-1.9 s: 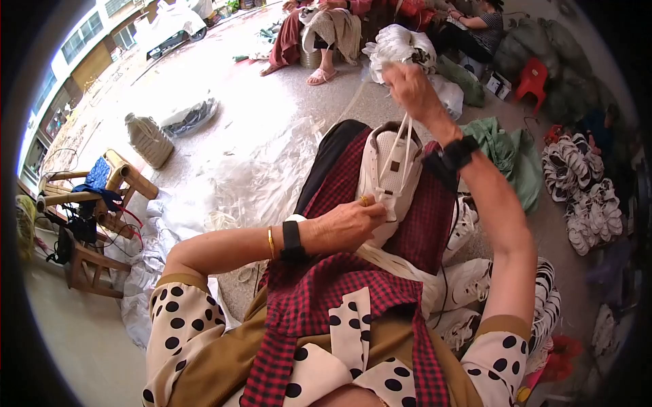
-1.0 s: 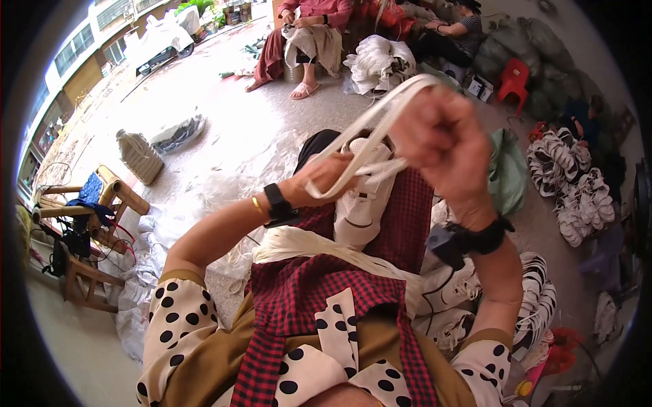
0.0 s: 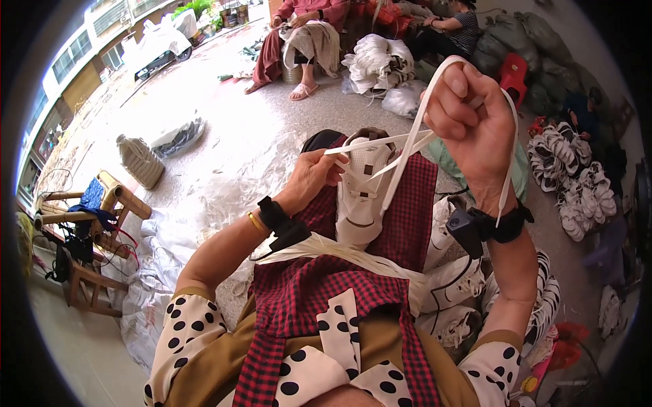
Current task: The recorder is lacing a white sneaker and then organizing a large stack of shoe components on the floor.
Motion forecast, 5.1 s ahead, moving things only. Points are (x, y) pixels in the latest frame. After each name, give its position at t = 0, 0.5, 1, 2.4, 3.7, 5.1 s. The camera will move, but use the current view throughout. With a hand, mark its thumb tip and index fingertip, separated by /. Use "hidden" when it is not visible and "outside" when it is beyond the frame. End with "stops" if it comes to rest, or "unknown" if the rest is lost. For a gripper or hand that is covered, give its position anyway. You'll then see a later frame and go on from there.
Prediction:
flat white shoelace: (392, 153) (385, 171) (365, 187) (393, 200) (361, 192) (384, 214)
left hand: (333, 151)/(345, 163) (301, 153)/(314, 156) (232, 160)/(227, 165) (101, 143)/(104, 137) (339, 182)/(339, 181) (344, 183)/(342, 178)
right hand: (474, 66)/(466, 92) (514, 83)/(512, 102) (481, 180)/(483, 176) (612, 235)/(613, 226) (385, 186)/(388, 183) (388, 182)/(385, 185)

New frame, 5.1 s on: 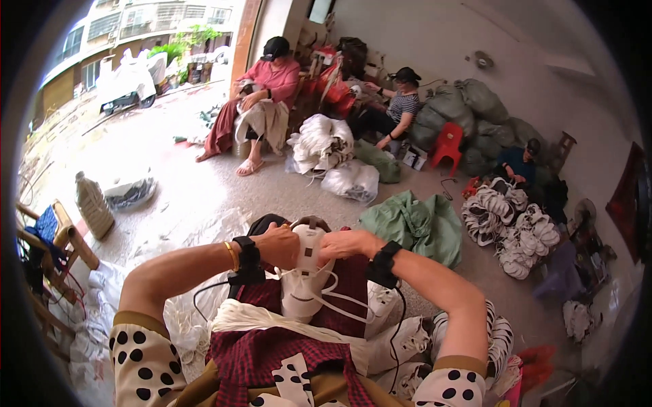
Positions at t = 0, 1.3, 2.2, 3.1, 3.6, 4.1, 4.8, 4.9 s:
flat white shoelace: (324, 290) (305, 274) (304, 264) stops
left hand: (287, 263)/(285, 258) (300, 243)/(301, 250) (163, 202)/(166, 198) (274, 251)/(278, 243) (273, 237)/(264, 249) (258, 239)/(253, 233) (289, 264)/(286, 261) (288, 264)/(285, 262)
right hand: (326, 262)/(324, 264) (324, 234)/(315, 238) (443, 228)/(439, 225) (325, 265)/(326, 261) (330, 268)/(324, 261) (329, 264)/(323, 253) (316, 267)/(317, 263) (317, 262)/(318, 258)

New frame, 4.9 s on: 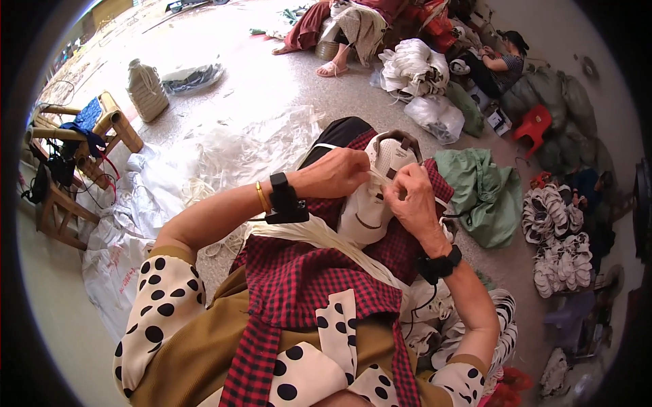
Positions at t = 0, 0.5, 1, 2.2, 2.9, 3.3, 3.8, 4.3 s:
flat white shoelace: (376, 181) (384, 184) (379, 183) (380, 186) (379, 180) (381, 183) (390, 180) (388, 182)
left hand: (363, 178)/(359, 174) (366, 176)/(358, 179) (364, 159)/(361, 153) (364, 180)/(370, 171) (347, 176)/(346, 175) (368, 161)/(371, 158) (361, 183)/(364, 173) (371, 160)/(364, 153)
right hand: (395, 187)/(397, 183) (414, 192)/(416, 187) (402, 202)/(405, 194) (403, 174)/(407, 180) (401, 174)/(404, 180) (402, 176)/(405, 182) (491, 178)/(489, 191) (421, 183)/(424, 183)

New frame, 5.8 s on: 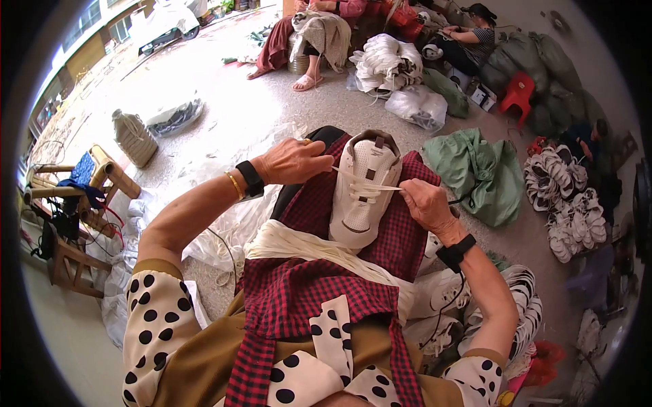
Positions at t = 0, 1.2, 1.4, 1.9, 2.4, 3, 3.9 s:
left hand: (321, 170)/(324, 162) (276, 134)/(290, 121) (339, 158)/(347, 154) (337, 173)/(341, 170) (341, 173)/(343, 169) (340, 176)/(353, 168) (366, 166)/(371, 164)
right hand: (403, 191)/(407, 188) (442, 189)/(439, 187) (393, 184)/(396, 187) (393, 180)/(400, 185) (388, 183)/(392, 182) (414, 176)/(411, 169) (437, 165)/(449, 163)

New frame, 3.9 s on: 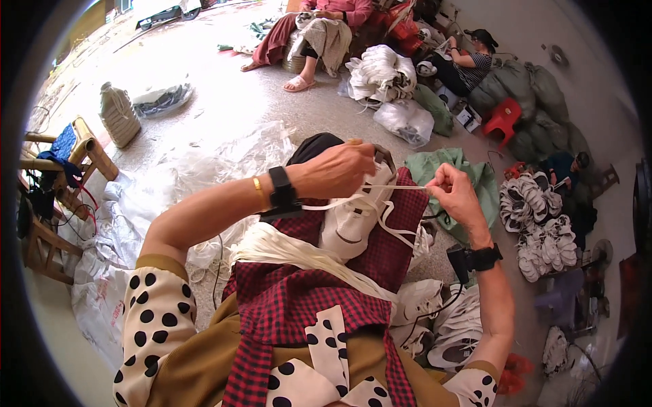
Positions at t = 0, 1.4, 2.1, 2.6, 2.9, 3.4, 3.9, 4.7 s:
left hand: (364, 179)/(369, 177) (358, 186)/(357, 184) (361, 188)/(366, 182) (363, 189)/(382, 155) (365, 181)/(376, 156) outside outside (369, 193)/(368, 190)
right hand: (430, 185)/(442, 185) (376, 162)/(370, 164) (377, 168)/(375, 168) (379, 197)/(385, 180) (410, 190)/(416, 185) (428, 207)/(427, 208) (392, 207)/(394, 207) (386, 207)/(387, 204)

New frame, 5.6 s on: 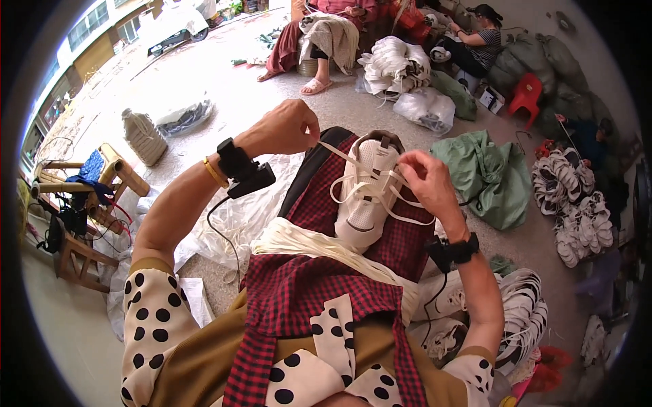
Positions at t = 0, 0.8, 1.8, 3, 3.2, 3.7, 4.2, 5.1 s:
flat white shoelace: (368, 183) (387, 193) (367, 188) (374, 187) (358, 184) (360, 169) (365, 182) (377, 182)
left hand: (309, 138)/(311, 139) (385, 176)/(386, 172) (365, 162)/(365, 153) (371, 168)/(368, 167) (343, 144)/(338, 149) (237, 131)/(234, 133) (315, 138)/(315, 137) (338, 177)/(342, 168)
right hand: (400, 170)/(399, 160) (410, 180)/(407, 184) (386, 178)/(386, 174) (385, 172)/(386, 166) (380, 170)/(381, 160) (438, 149)/(433, 147) (407, 163)/(401, 154) (471, 186)/(463, 192)

